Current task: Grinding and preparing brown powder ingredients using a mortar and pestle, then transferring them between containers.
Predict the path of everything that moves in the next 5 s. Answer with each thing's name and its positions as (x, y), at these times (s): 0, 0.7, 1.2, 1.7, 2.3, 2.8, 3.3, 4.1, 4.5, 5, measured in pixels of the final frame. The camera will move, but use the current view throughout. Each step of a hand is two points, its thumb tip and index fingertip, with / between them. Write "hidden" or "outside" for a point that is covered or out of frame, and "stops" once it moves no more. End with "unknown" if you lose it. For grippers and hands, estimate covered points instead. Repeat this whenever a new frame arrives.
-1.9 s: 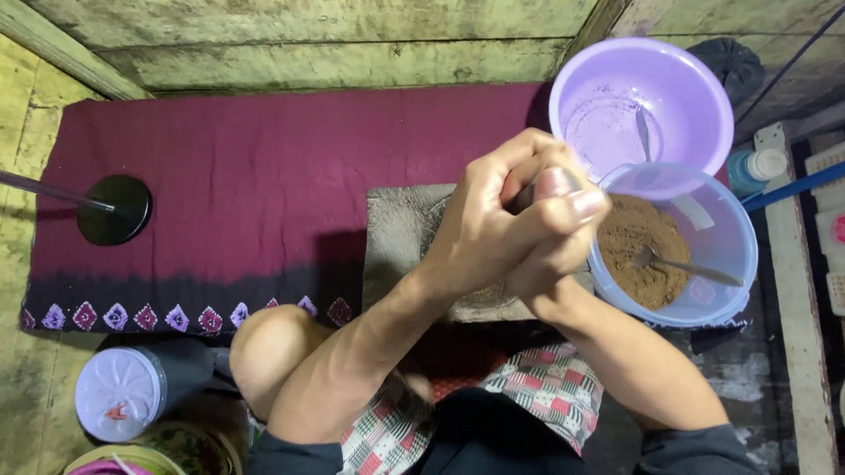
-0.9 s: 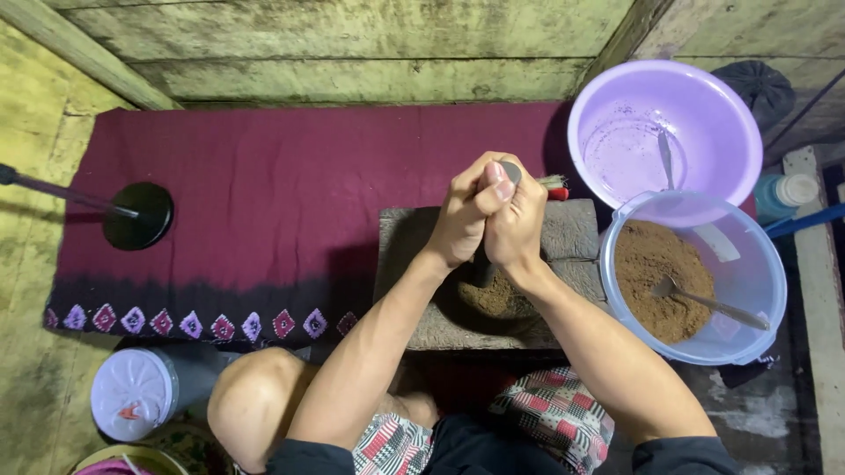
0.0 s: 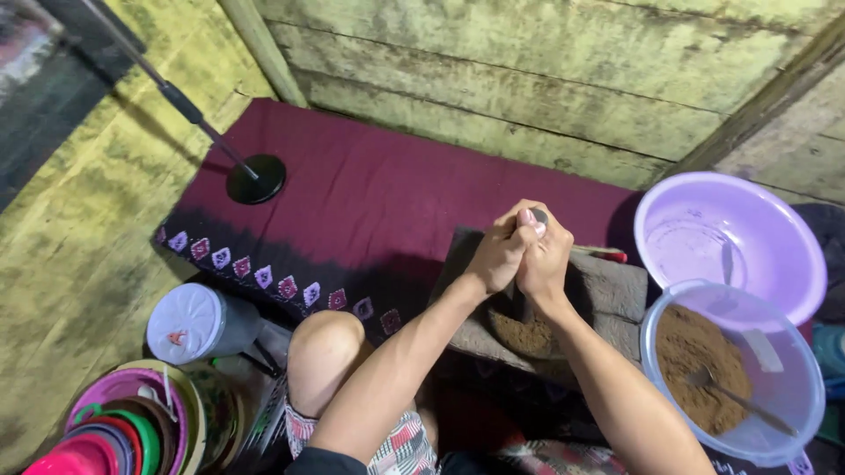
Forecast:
dark gray pestle: (529, 248) (551, 259) (540, 256) (538, 258) (531, 273) (538, 273) (567, 301) (568, 306) (594, 344) (583, 342)
left hand: (539, 225)/(549, 221) (582, 258)/(586, 232) (558, 254)/(565, 235) (547, 257)/(553, 237) (558, 273)/(557, 234) (548, 283)/(554, 252) (592, 314)/(589, 272) (579, 323)/(588, 284) (618, 364)/(615, 318) (602, 367)/(605, 330)
right hand: (521, 204)/(510, 230) (551, 231)/(531, 262) (520, 225)/(499, 251) (525, 233)/(516, 264) (506, 261)/(505, 275) (526, 264)/(522, 275) (559, 306)/(551, 309) (552, 296)/(543, 290) (600, 340)/(571, 337) (586, 353)/(560, 340)

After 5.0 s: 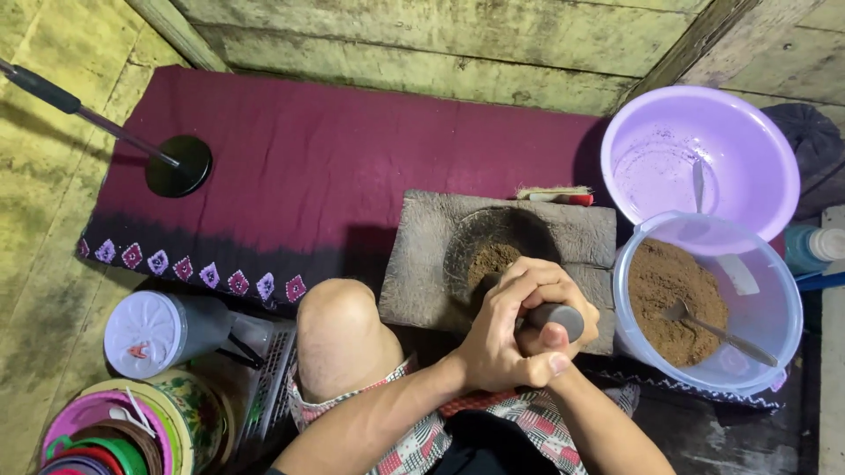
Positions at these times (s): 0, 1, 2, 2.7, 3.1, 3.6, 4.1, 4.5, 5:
dark gray pestle: (544, 314) (548, 310) (554, 309) (530, 246) (524, 263) (547, 274) (530, 259) (541, 276) (529, 242)
left hand: (564, 347)/(567, 295) (568, 345)/(567, 290) (575, 351)/(582, 273) (534, 274)/(549, 222) (518, 272)/(551, 234) (533, 301)/(581, 228) (545, 263)/(548, 235) (567, 328)/(584, 233) (561, 266)/(547, 220)
right hand: (547, 329)/(521, 310) (541, 315)/(519, 294) (541, 280)/(512, 281) (539, 255)/(510, 256) (534, 263)/(510, 273) (568, 284)/(534, 285) (525, 250)/(506, 262) (558, 271)/(511, 264) (516, 220)/(487, 222)

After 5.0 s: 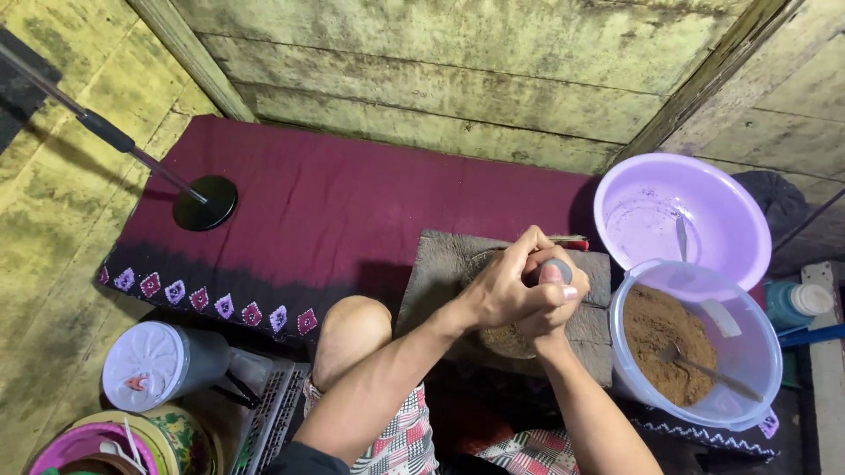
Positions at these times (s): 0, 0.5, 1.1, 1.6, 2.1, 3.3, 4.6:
dark gray pestle: (544, 274) (547, 290) (602, 278) (565, 266) (576, 272) (530, 299) (481, 364)
left hand: (571, 296)/(557, 258) (573, 307)/(561, 271) (629, 299)/(637, 245) (590, 276)/(594, 243) (610, 283)/(620, 242) (559, 318)/(567, 284) (482, 387)/(509, 335)
right hand: (535, 253)/(507, 256) (544, 273)/(519, 278) (598, 272)/(550, 259) (581, 248)/(548, 257) (603, 251)/(564, 258) (493, 298)/(492, 303) (451, 360)/(456, 355)

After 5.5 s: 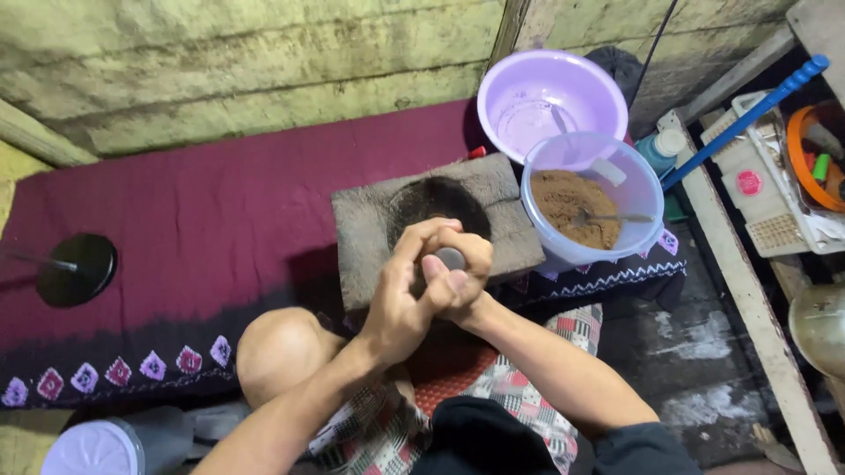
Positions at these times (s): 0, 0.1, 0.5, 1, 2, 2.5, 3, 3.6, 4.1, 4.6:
dark gray pestle: (445, 261) (461, 259) (448, 263) (459, 243) (481, 242) (505, 185) (490, 179) (496, 129) (459, 161) (457, 165)
left hand: (460, 274)/(457, 229) (471, 276)/(471, 225) (455, 271)/(461, 235) (467, 245)/(473, 216) (500, 244)/(497, 217) (538, 169)/(534, 148) (484, 157)/(497, 162) (531, 102)/(522, 107) (487, 132)/(485, 141) (477, 144)/(476, 148)
right hand: (428, 262)/(424, 265) (443, 262)/(436, 262) (438, 256)/(422, 250) (445, 244)/(436, 251) (473, 246)/(471, 254) (460, 171)/(464, 188) (460, 150)/(467, 173) (516, 103)/(492, 134) (436, 117)/(446, 145) (426, 147)/(442, 161)

